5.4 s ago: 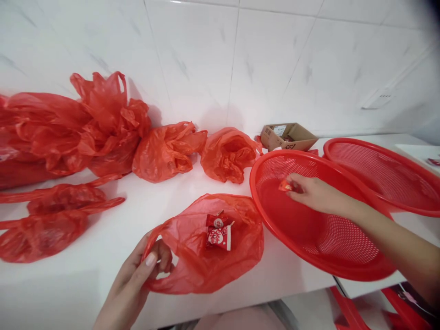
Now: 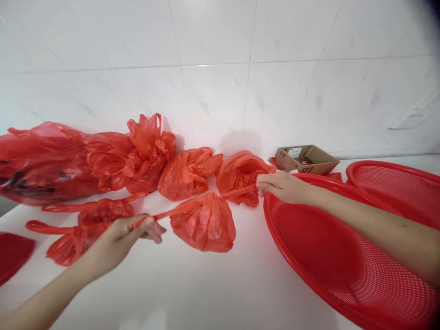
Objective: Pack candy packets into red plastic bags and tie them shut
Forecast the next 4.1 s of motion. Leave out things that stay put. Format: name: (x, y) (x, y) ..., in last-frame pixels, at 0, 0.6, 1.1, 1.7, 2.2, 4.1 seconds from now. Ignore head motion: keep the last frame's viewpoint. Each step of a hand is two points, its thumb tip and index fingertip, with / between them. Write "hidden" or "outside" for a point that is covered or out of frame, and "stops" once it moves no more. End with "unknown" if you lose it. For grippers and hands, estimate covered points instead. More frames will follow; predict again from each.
red plastic bag: (205, 222) (210, 266) (213, 256) (212, 244) (206, 244) (63, 266)
left hand: (159, 216)/(163, 237) (194, 235)/(207, 226) (201, 222)/(207, 212) (197, 222)/(202, 215) (194, 221)/(200, 217) (56, 255)/(70, 251)
right hand: (253, 187)/(260, 199) (229, 269)/(240, 257) (237, 246)/(243, 245) (235, 233)/(237, 233) (222, 231)/(222, 233) (225, 252)/(228, 260)

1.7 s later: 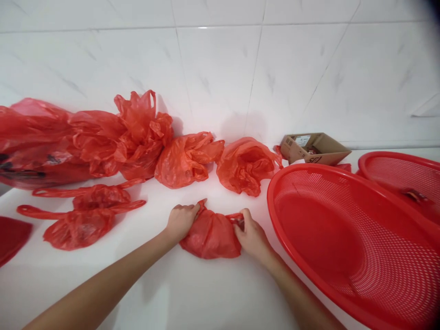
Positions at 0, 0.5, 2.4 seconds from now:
red plastic bag: (210, 235) (204, 235) (48, 258)
left hand: (196, 211)/(201, 203) (192, 210)/(199, 205) (46, 243)/(61, 238)
right hand: (234, 223)/(236, 223) (221, 220)/(221, 222) (223, 242)/(227, 249)

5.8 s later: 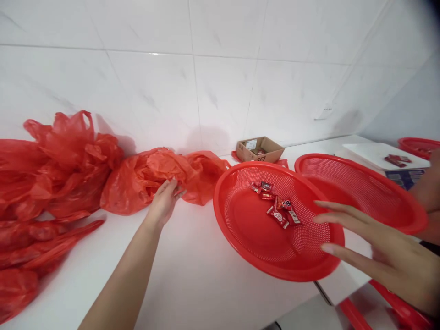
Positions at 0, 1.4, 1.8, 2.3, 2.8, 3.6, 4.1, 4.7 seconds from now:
red plastic bag: (168, 170) (176, 207) (172, 204) (145, 230) (146, 259) (170, 256) (180, 282) (182, 291)
red candy packet with black cartoon face: (266, 186) (266, 186) (266, 186) (266, 186) (266, 186) (266, 186) (256, 189) (195, 264)
left hand: (179, 178)/(184, 182) (141, 208)/(137, 199) (159, 229)/(159, 209) (114, 241)/(114, 239) (60, 286)/(71, 280) (140, 262)/(146, 245) (125, 283)/(136, 257) (148, 269)/(153, 238)
right hand: (328, 242)/(317, 216) (193, 162)/(204, 165) (197, 191)/(201, 187) (216, 188)/(209, 187) (209, 243)/(186, 237) (186, 252)/(171, 246) (255, 193)/(251, 193) (182, 256)/(171, 266)

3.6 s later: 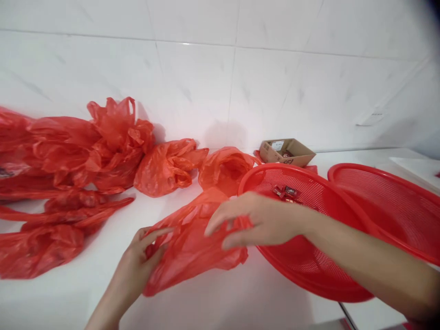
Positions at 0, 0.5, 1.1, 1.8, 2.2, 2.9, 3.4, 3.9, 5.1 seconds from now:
red plastic bag: (192, 240) (203, 267) (206, 276) (207, 267) (205, 268) (208, 276) (207, 272) (201, 269) (211, 270)
red candy packet with black cartoon face: (291, 192) (280, 191) (221, 253) (209, 247) (209, 247) hidden hidden (222, 299) (198, 241)
red candy packets with gold print: (289, 209) (289, 209) (289, 209) (289, 209) (277, 212) (185, 253) (187, 273) stops
left hand: (167, 240)/(171, 226) (158, 255)/(165, 235) (178, 248)/(180, 221) (169, 254)/(171, 223) (172, 252)/(174, 224) (172, 253)/(171, 222) (170, 253)/(170, 223) (171, 252)/(171, 222) (193, 245)/(196, 265)
right hand: (224, 240)/(206, 231) (279, 195)/(274, 194) (209, 243)/(199, 250) (277, 200)/(274, 187) (283, 216)/(277, 212) (197, 261)/(200, 254) unknown

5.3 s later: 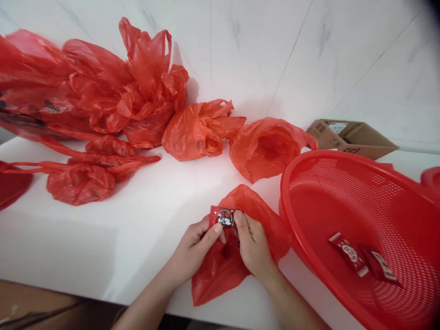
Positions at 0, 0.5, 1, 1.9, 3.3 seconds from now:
red candy packet with black cartoon face: (224, 217) (221, 220) (225, 221) (230, 232) (234, 234)
left hand: (221, 224)/(220, 245) (216, 218)/(217, 242) (218, 223)/(219, 246) (224, 237)/(222, 254) (200, 232)/(195, 196)
right hand: (236, 213)/(234, 237) (230, 220)/(225, 241) (231, 224)/(226, 247) (236, 226)/(231, 252) (265, 289)/(252, 252)

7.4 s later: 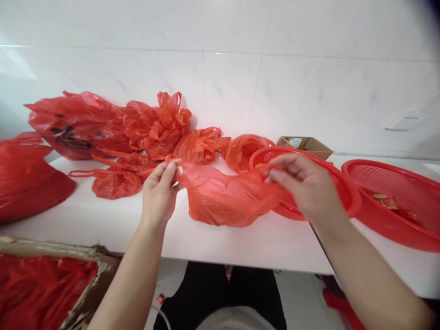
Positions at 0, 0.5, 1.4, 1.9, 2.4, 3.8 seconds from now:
red plastic bag: (227, 197) (222, 178) (203, 188) (211, 184) (210, 192) (209, 199)
left hand: (173, 165)/(178, 164) (198, 123)/(202, 124) (214, 140)/(211, 156) (209, 178)/(223, 181) (200, 169)/(211, 168) (197, 182)/(195, 186)
right hand: (270, 175)/(270, 169) (261, 126)/(261, 122) (218, 143)/(212, 136) (216, 147)/(207, 144) (215, 162)/(221, 176) (225, 185)/(229, 189)

